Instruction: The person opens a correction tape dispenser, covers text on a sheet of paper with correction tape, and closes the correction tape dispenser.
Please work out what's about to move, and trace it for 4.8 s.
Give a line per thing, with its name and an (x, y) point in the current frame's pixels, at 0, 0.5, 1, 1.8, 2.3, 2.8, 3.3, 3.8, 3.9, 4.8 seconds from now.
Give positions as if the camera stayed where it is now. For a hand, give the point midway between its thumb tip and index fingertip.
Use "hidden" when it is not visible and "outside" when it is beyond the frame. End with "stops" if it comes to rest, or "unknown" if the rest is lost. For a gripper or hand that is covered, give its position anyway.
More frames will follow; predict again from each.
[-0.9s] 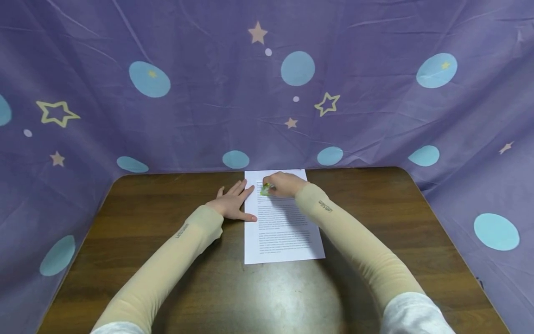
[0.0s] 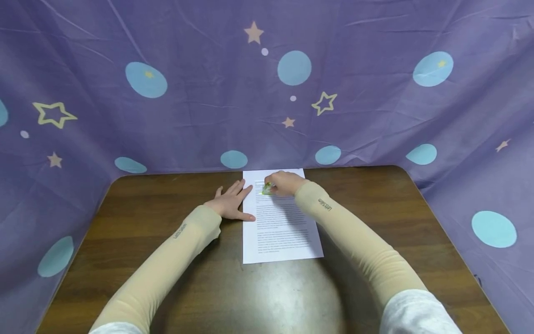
green correction tape dispenser: (268, 188) (277, 188) (285, 187) (296, 186) (305, 186) (306, 186) (304, 187) (293, 188) (289, 188) (272, 191)
right hand: (263, 191) (271, 191) (280, 191) (291, 190) (299, 189) (300, 189) (301, 190) (288, 192) (284, 192) (267, 193)

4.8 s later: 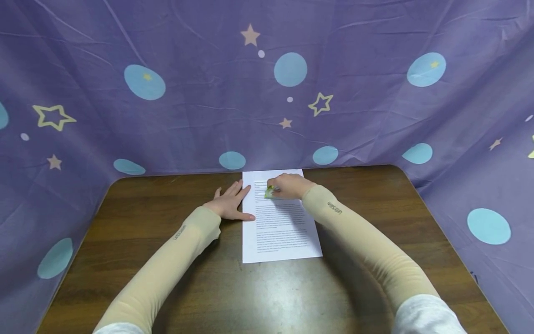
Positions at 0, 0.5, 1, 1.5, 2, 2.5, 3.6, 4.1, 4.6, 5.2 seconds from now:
green correction tape dispenser: (270, 191) (269, 192) (270, 193) (271, 194) (278, 193) (284, 192) (304, 192) (307, 192) (305, 191) (283, 195)
right hand: (265, 193) (264, 193) (264, 196) (267, 195) (274, 196) (281, 196) (300, 194) (302, 194) (299, 194) (278, 197)

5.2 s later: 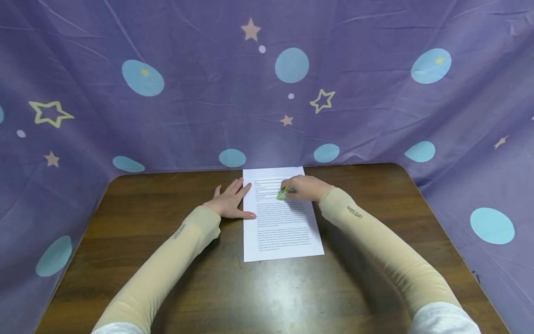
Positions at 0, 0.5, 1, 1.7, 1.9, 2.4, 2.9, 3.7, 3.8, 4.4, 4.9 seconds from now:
right hand: (279, 196) (275, 197) (277, 196) (279, 196) (278, 196) (276, 196) (276, 195) (278, 194) (279, 194) (286, 194) (290, 194)

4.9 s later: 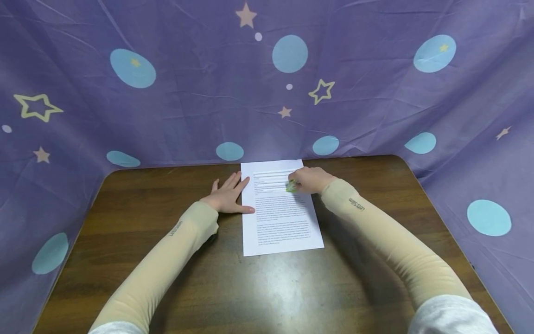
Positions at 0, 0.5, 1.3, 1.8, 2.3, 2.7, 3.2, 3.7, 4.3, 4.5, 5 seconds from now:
green correction tape dispenser: (291, 186) (293, 185) (298, 184) (302, 184) (308, 185) (297, 179) (268, 188) (257, 189) (264, 189) stops
right hand: (289, 188) (290, 188) (294, 187) (298, 187) (304, 186) (293, 181) (263, 190) (252, 191) (261, 191) stops

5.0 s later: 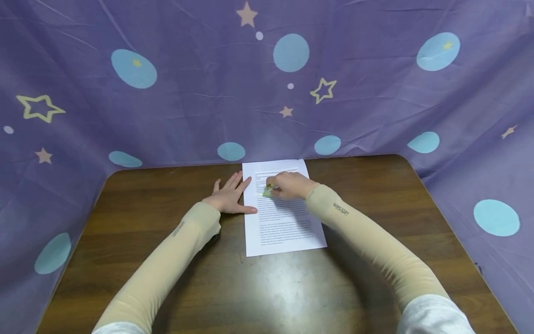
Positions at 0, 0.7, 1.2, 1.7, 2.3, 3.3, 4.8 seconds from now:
green correction tape dispenser: (269, 190) (262, 194) (263, 194) (271, 193) (281, 193) (302, 190) (289, 193)
right hand: (264, 193) (258, 196) (262, 196) (269, 195) (279, 196) (299, 193) (286, 195)

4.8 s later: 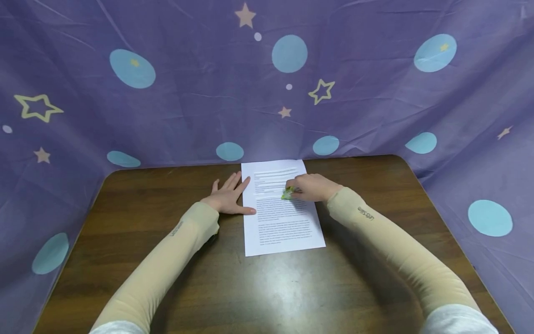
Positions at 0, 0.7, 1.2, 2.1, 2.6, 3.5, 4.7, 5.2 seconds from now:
green correction tape dispenser: (288, 193) (276, 195) (276, 194) (281, 194) (285, 193) (296, 193) (309, 193) (302, 195)
right hand: (285, 195) (272, 198) (273, 197) (279, 197) (283, 196) (294, 195) (306, 193) (298, 197)

